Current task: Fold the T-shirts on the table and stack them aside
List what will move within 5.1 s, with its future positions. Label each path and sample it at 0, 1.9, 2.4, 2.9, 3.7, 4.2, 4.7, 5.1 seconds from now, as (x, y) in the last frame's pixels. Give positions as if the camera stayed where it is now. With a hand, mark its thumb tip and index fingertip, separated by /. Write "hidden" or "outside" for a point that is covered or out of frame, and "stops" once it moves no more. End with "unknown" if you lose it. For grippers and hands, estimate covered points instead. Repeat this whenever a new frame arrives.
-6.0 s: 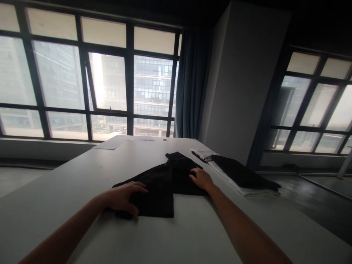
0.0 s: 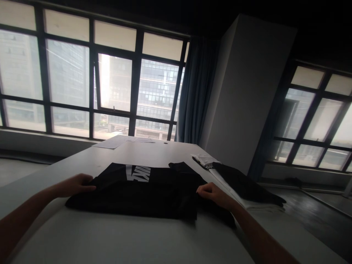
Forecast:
black Nike T-shirt: (150, 192) (151, 180) (151, 180) (150, 181) (150, 197) (146, 219) (139, 211) (143, 197)
right hand: (195, 190)/(198, 197) (207, 189)/(204, 176) (213, 184)/(211, 178) (217, 193)/(211, 184) (199, 186)/(200, 189) (197, 184)/(200, 187) (184, 173)/(180, 167) (196, 165)/(195, 164)

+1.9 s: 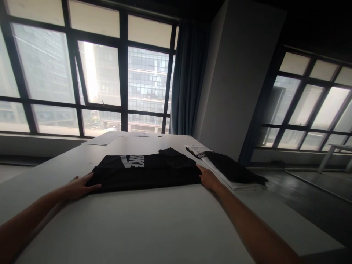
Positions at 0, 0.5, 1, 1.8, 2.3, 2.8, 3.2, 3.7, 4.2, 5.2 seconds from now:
black Nike T-shirt: (146, 173) (145, 173) (144, 174) (144, 189) (141, 209) (135, 202) (137, 189) (137, 195) (137, 193) (147, 175)
right hand: (199, 177)/(196, 164) (205, 171)/(203, 166) (208, 180)/(203, 171) (190, 174)/(192, 177) (189, 173)/(192, 176) (177, 164)/(174, 159) (189, 155)/(187, 154) (192, 172)/(185, 170) (189, 180)/(186, 172) (200, 176)/(202, 175)

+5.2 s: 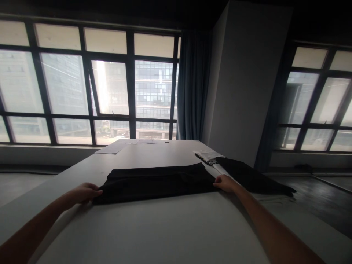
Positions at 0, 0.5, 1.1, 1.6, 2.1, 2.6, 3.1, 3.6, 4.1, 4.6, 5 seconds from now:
black Nike T-shirt: (157, 184) (156, 185) (156, 186) (157, 186) (154, 188) (148, 200) (149, 202) (152, 199) (165, 185) (168, 183) (172, 182)
left hand: (104, 192)/(99, 195) (101, 196)/(95, 200) (111, 187)/(111, 180) (114, 195)/(117, 183) (113, 193)/(113, 186) (114, 197)/(115, 194) (120, 200)/(123, 199) (122, 202)/(126, 201) (145, 207)/(146, 201) (164, 217)/(163, 212) (171, 197)/(170, 200)
right hand: (213, 185)/(215, 184) (214, 182)/(215, 182) (204, 188)/(201, 180) (214, 188)/(207, 187) (192, 188)/(195, 179) (195, 183)/(201, 184) (181, 180)/(185, 174) (161, 181)/(166, 175) (169, 182)/(170, 179) (172, 216)/(169, 201) (178, 210)/(174, 206)

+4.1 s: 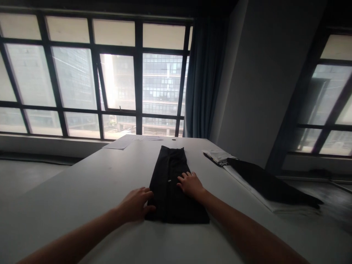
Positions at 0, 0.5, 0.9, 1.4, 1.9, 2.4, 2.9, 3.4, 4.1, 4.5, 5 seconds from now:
black Nike T-shirt: (174, 186) (178, 185) (183, 185) (184, 187) (190, 189) (186, 191) (186, 194) (184, 197) (176, 189) (177, 189) (180, 199)
left hand: (154, 208)/(155, 202) (174, 222)/(173, 215) (183, 202)/(180, 204) (181, 194)/(181, 197) (184, 190)/(185, 191) (181, 216)/(181, 197) (172, 211)/(173, 194) (166, 211)/(167, 210) (159, 202)/(156, 187) (164, 201)/(163, 188) (166, 209)/(167, 194)
right hand: (178, 183)/(178, 179) (184, 222)/(179, 204) (189, 215)/(185, 210) (194, 211)/(190, 212) (207, 198)/(205, 201) (199, 205)/(195, 191) (215, 199)/(202, 188) (214, 203)/(204, 202) (198, 195)/(195, 187) (195, 198)/(192, 186) (193, 202)/(191, 190)

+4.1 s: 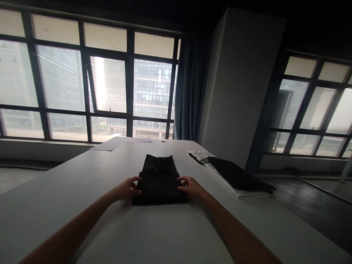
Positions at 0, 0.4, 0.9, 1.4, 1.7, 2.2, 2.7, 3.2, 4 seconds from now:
black Nike T-shirt: (159, 183) (160, 182) (161, 191) (163, 191) (162, 190) (160, 187) (158, 183) (158, 182) (163, 196)
left hand: (142, 194)/(141, 182) (147, 193)/(148, 182) (148, 199)/(150, 188) (135, 202)/(144, 193) (141, 196)/(148, 197) (146, 183)/(143, 174) (142, 179)/(140, 170) (157, 206)/(160, 190) (156, 190)/(149, 181)
right hand: (179, 188)/(177, 181) (175, 189)/(174, 180) (173, 192)/(173, 183) (190, 196)/(179, 186) (185, 193)/(180, 194) (177, 182)/(177, 173) (173, 179)/(175, 170) (166, 191)/(164, 183) (167, 186)/(171, 178)

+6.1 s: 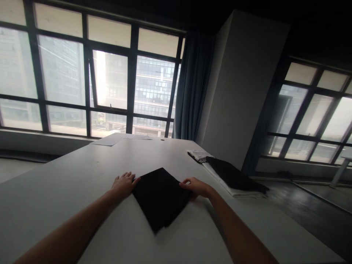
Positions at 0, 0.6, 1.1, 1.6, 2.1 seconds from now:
black Nike T-shirt: (162, 197) (171, 188) (165, 183) (178, 148) hidden
right hand: (178, 183)/(182, 188) (189, 178)/(188, 174) (179, 168)/(177, 166) (186, 132)/(185, 131) unknown

